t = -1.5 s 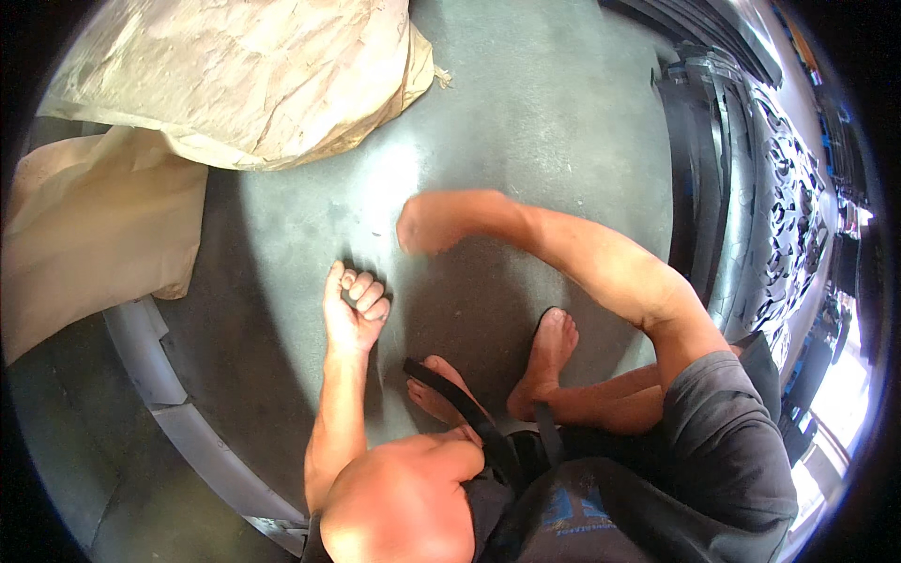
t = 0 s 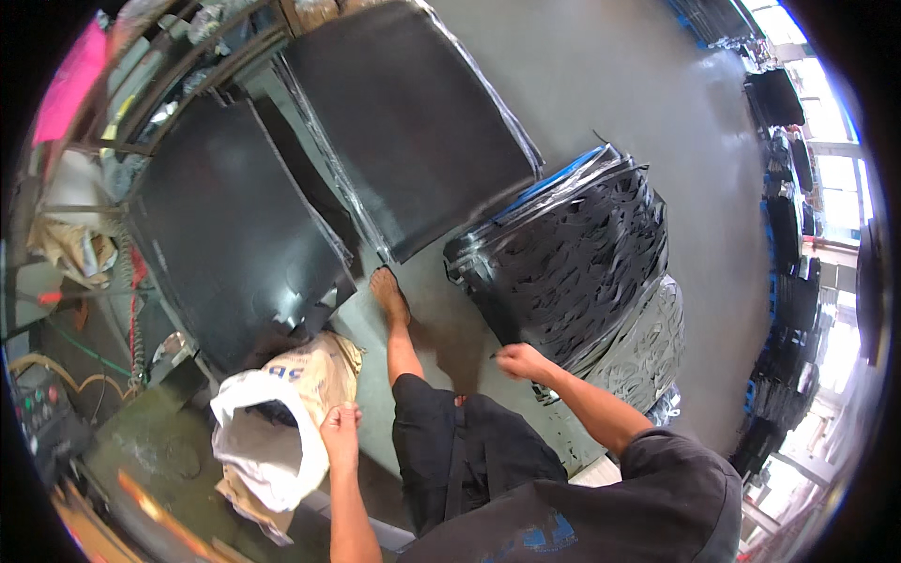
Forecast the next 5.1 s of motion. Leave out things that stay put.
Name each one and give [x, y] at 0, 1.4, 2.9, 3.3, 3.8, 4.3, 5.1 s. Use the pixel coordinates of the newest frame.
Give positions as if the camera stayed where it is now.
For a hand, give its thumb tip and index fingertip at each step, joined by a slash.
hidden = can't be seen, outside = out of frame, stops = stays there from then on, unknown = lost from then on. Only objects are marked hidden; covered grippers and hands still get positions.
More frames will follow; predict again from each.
large black rubber sheet: [408, 127] [391, 88] [428, 68] [395, 190] [419, 335] [447, 346] outside
left hand: [347, 404]/[354, 408] [404, 140]/[411, 162] [284, 154]/[286, 185] [254, 342]/[275, 352] [342, 416]/[338, 417] [364, 458]/[364, 473] outside
right hand: [501, 361]/[505, 368] [443, 138]/[443, 155] [460, 111]/[455, 144] [482, 350]/[476, 356] [486, 271]/[508, 271] [508, 229]/[502, 229] outside

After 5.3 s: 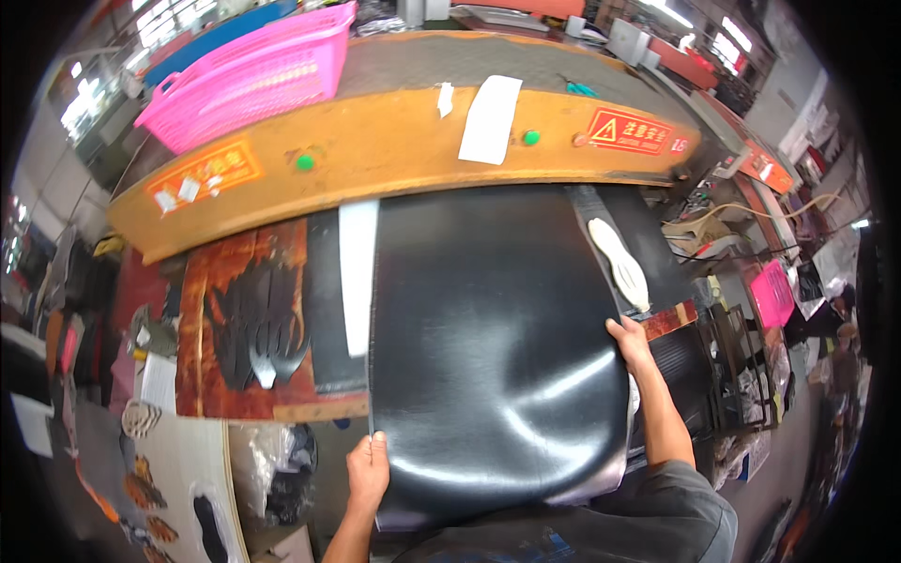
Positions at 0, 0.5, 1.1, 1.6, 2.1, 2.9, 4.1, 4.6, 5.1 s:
large black rubber sheet: [493, 345] [469, 286] [475, 286] [474, 281] [495, 251] [488, 258] stops
white sole-shaped cutting die: [619, 263] [619, 263] [619, 263] [618, 265] [454, 272] [424, 283] [396, 284] [393, 282] [389, 267]
red wooden sliding press table with cutting mat: [422, 303] [422, 303] [422, 303] [422, 303] [422, 303] [422, 303] [422, 303] [422, 303] [395, 283]
left hand: [379, 434]/[378, 456] [356, 289]/[352, 297] [352, 293]/[344, 302] [369, 294]/[358, 307] [389, 338]/[368, 346] [385, 303]/[385, 324] [380, 346]/[362, 353] [381, 347]/[363, 355] [378, 334]/[358, 343]
right hand: [608, 322]/[603, 318] [566, 234]/[573, 237] [559, 226]/[562, 232] [612, 272]/[618, 241] [446, 275]/[468, 237] [413, 289]/[434, 251] [383, 279]/[402, 240] [381, 279]/[397, 239] [375, 267]/[396, 233]

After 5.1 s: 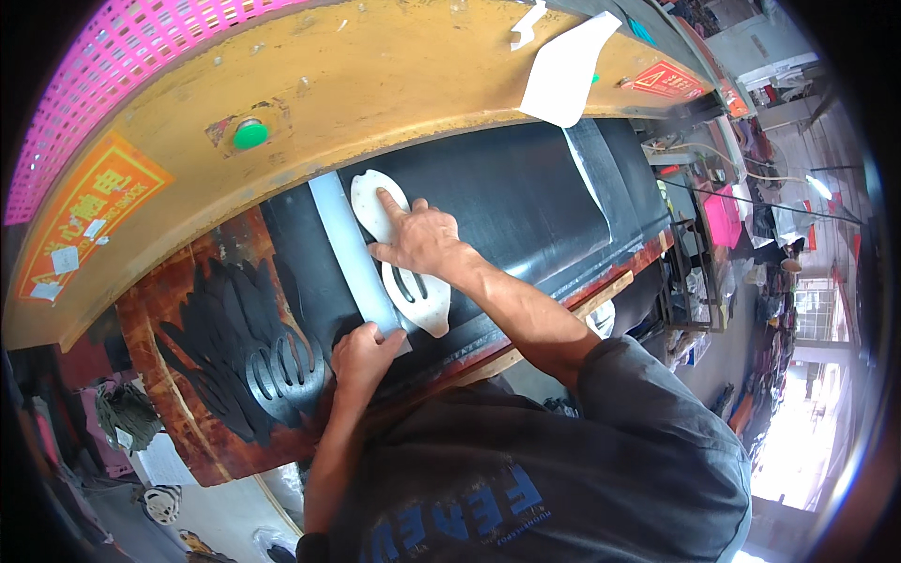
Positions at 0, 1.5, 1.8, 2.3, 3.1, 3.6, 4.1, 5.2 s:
white sole-shaped cutting die: [400, 251] hidden hidden [371, 185] [453, 241] [469, 237] [452, 226] hidden
red wooden sliding press table with cutting mat: [408, 267] [370, 206] [376, 209] [410, 244] [422, 269] [422, 269] [422, 269] [414, 190]
black slotted rubber cutout: hidden hidden hidden hidden [450, 259] [282, 382] [276, 374] [276, 374]
left hand: [402, 334]/[376, 345] [313, 216]/[306, 228] [320, 221]/[315, 231] [390, 281]/[385, 269] [485, 322]/[461, 320] [296, 433]/[318, 451] [332, 408]/[344, 422] [382, 214]/[377, 214]
right hand: [377, 251]/[389, 192] [457, 177]/[462, 178] [462, 180]/[468, 182] [366, 242]/[371, 189] [489, 261]/[453, 228] [490, 261]/[468, 226] [451, 292]/[448, 256] [481, 175]/[482, 176]

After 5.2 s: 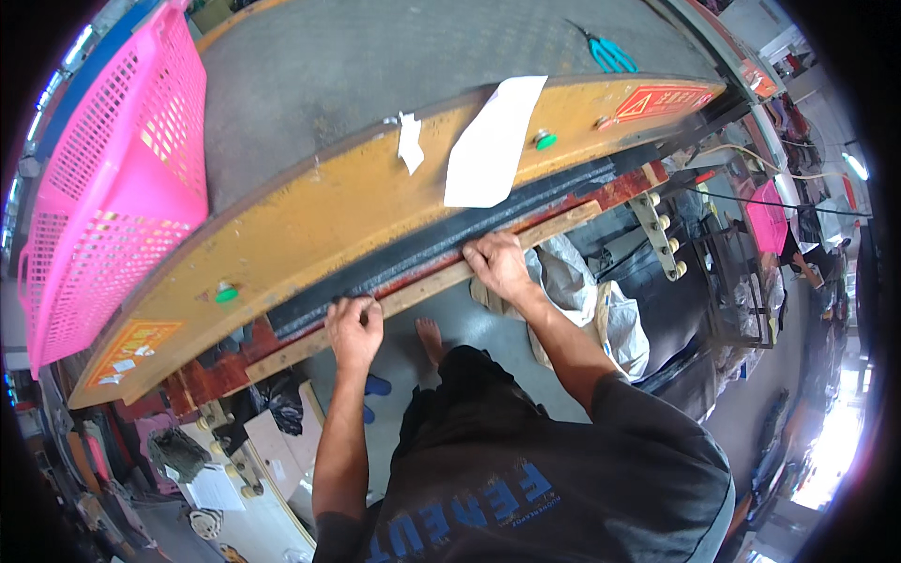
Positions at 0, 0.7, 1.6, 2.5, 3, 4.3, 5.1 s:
white sole-shaped cutting die: hidden [400, 259] [480, 313] [469, 267] [460, 258] hidden [529, 386]
red wooden sliding press table with cutting mat: [415, 265] [442, 312] [417, 373] [417, 373] [446, 306] [432, 295] [438, 315]
black slotted rubber cutout: hidden hidden [471, 351] [272, 417] [372, 534] stops
left hand: [375, 305]/[371, 304] [428, 346]/[420, 355] [453, 390]/[450, 387] [286, 446]/[300, 457] [337, 416]/[350, 431] [413, 381]/[408, 396] [530, 443]/[521, 452]
right hand: [469, 253]/[472, 252] [413, 312]/[417, 263] [511, 319]/[473, 293] [474, 324]/[469, 290] [460, 318]/[455, 285] [517, 340]/[518, 334] [534, 409]/[524, 370]

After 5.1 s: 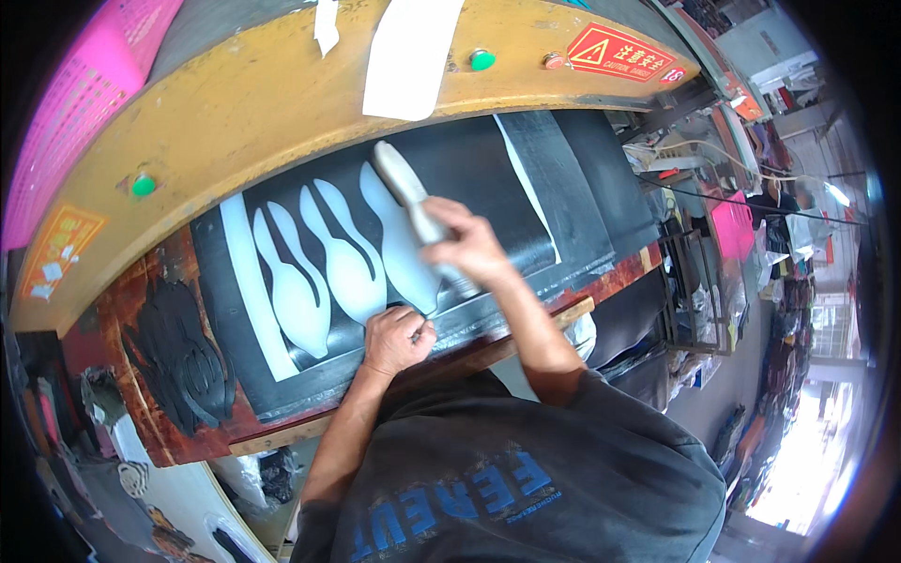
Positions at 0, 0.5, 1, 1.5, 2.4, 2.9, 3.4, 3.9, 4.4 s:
white sole-shaped cutting die: [420, 214] [457, 213] [448, 172] [448, 138] [428, 86] [428, 86] [428, 86] [442, 110] [438, 117]
red wooden sliding press table with cutting mat: [387, 260] [387, 260] [387, 260] [387, 260] [389, 154] [388, 164] [397, 190] [394, 202] [394, 202]
black slotted rubber cutout: hidden [450, 227] [202, 324] [190, 259] hidden hidden [188, 190] stops
left hand: [426, 322]/[413, 332] [462, 284]/[449, 288] [216, 388]/[233, 397] [191, 318]/[207, 334] [375, 173]/[372, 176] [380, 158]/[370, 165] [430, 160]/[426, 144] [437, 188]/[434, 171] [430, 185]/[428, 172]
right hand: [425, 251]/[419, 208] [485, 220]/[456, 195] [466, 182]/[443, 163] [444, 196]/[443, 165] [458, 101]/[465, 93] [442, 123]/[451, 109] [429, 153]/[461, 126] [440, 173]/[466, 145] [444, 154]/[475, 126]

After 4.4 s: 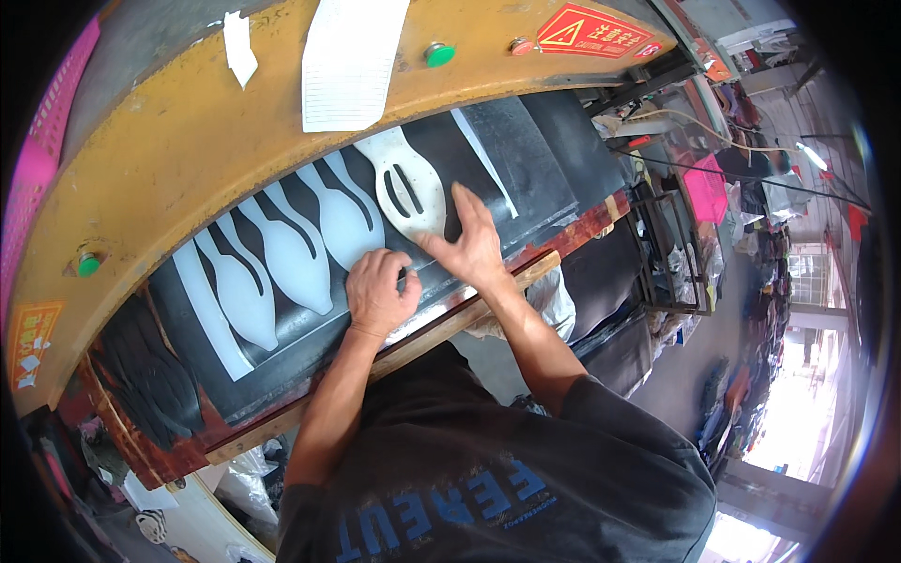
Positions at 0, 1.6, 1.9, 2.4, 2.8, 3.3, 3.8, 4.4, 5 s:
white sole-shaped cutting die: [404, 180] [400, 171] [400, 174] [394, 174] [369, 149] hidden hidden [378, 179] [452, 211]
red wooden sliding press table with cutting mat: [366, 253] [366, 253] [366, 253] [350, 243] [328, 214] [342, 167] [324, 202] [335, 250] [335, 250]
left hand: [409, 273]/[405, 260] [424, 264]/[403, 259] [422, 263]/[402, 259] [406, 249]/[386, 255] [362, 191]/[348, 193] [339, 181]/[321, 186] [357, 212]/[344, 216] [414, 278]/[403, 280] [487, 297]/[456, 280]
right hand: [419, 234]/[451, 184] [402, 234]/[421, 176] [402, 233]/[418, 176] [402, 222]/[424, 172] [433, 163]/[458, 120] [367, 164]/[377, 145] [385, 203]/[390, 197] [381, 251]/[379, 198] [470, 226]/[449, 199]

